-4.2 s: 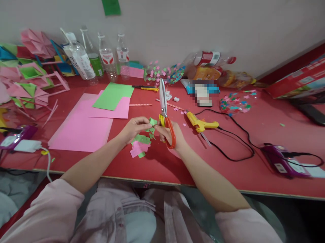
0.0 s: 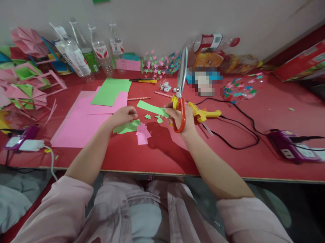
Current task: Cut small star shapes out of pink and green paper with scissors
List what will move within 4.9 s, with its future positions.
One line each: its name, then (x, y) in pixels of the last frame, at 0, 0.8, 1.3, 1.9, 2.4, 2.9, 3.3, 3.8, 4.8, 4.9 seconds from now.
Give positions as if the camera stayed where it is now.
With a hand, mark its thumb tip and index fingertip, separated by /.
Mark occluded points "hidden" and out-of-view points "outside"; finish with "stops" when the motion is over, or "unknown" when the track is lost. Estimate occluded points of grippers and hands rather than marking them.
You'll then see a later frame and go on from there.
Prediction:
scissors with red and yellow handles: (179, 97) (169, 104) (166, 107) (156, 118) (154, 118) stops
long green paper strip with drawn stars: (152, 109) (143, 106) (142, 108) (119, 93) (118, 93) (117, 93) (116, 91) stops
stack of green paper strips: (127, 127) (135, 131) stops
left hand: (138, 117)/(137, 117) (148, 108)/(146, 114) (153, 115)/(152, 120) (132, 94)/(132, 103) (131, 93)/(132, 102) (132, 94)/(132, 104) (131, 94)/(132, 102) (131, 94)/(132, 105) stops
right hand: (164, 109)/(166, 109) (157, 111)/(159, 115) (155, 114)/(159, 117) (147, 123)/(157, 130) (144, 125)/(157, 131) (143, 122)/(156, 131) stops

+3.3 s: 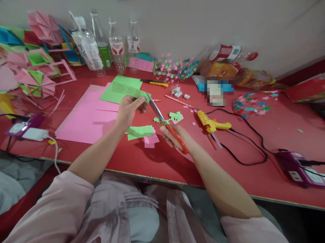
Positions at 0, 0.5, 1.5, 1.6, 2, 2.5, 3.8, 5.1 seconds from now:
long green paper strip with drawn stars: (131, 90) (131, 90) (132, 90) (132, 90) (131, 93) (134, 100) (134, 101) (142, 76)
right hand: (155, 126)/(168, 136) (156, 125)/(168, 136) (156, 125)/(168, 136) (156, 125)/(168, 136) (158, 126)/(165, 138) (157, 125)/(161, 137) (155, 123)/(164, 136) (154, 127)/(162, 139)

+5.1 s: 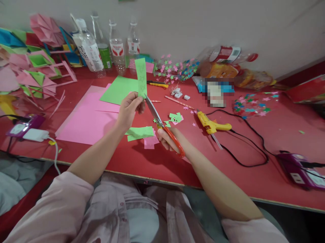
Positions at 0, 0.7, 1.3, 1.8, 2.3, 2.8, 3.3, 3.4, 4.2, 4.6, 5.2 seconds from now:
long green paper strip with drawn stars: (142, 78) (145, 78) (148, 80) (148, 80) (148, 80) (147, 80) (135, 82) (135, 83) (137, 84) (136, 82) (150, 78)

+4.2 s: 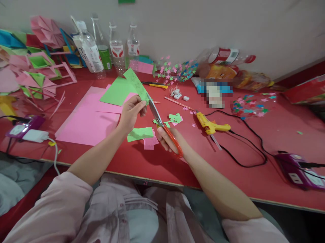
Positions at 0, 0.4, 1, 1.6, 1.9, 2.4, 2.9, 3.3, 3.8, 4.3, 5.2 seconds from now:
long green paper strip with drawn stars: (137, 85) (136, 83) (149, 79) (158, 88) (159, 93) (158, 98) (159, 101) (159, 102) (158, 101) (158, 102) (158, 84)
left hand: (147, 100)/(140, 107) (145, 100)/(140, 106) (139, 96)/(137, 101) (141, 95)/(138, 102) (141, 97)/(136, 103) (140, 98)/(133, 103) (142, 100)/(136, 106) (141, 101)/(136, 106) (141, 101)/(136, 106) (140, 99)/(136, 104) (142, 101)/(138, 106)

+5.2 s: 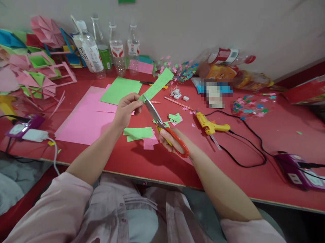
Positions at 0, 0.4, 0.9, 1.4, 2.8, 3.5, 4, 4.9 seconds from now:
long green paper strip with drawn stars: (158, 84) (156, 82) (157, 81) (157, 84) (157, 113) (142, 97) (139, 97) (142, 98)
left hand: (142, 101)/(138, 106) (144, 101)/(140, 105) (144, 100)/(139, 105) (142, 100)/(137, 104) (140, 96)/(137, 100) (139, 95)/(136, 99) (138, 95)/(134, 99) (140, 98)/(138, 102)

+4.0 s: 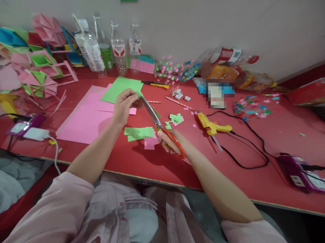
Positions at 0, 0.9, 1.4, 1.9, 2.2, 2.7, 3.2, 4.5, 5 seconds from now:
long green paper strip with drawn stars: (141, 97) (143, 97) (143, 97) (143, 98) (143, 98) (143, 98) (143, 98) (163, 103) (162, 103)
left hand: (139, 95)/(136, 98) (142, 98)/(139, 101) (141, 98)/(138, 100) (141, 101)/(139, 103) (141, 101)/(139, 103) (141, 101)/(139, 103) (140, 101)/(139, 102) (147, 102)/(142, 104) (147, 102)/(141, 104)

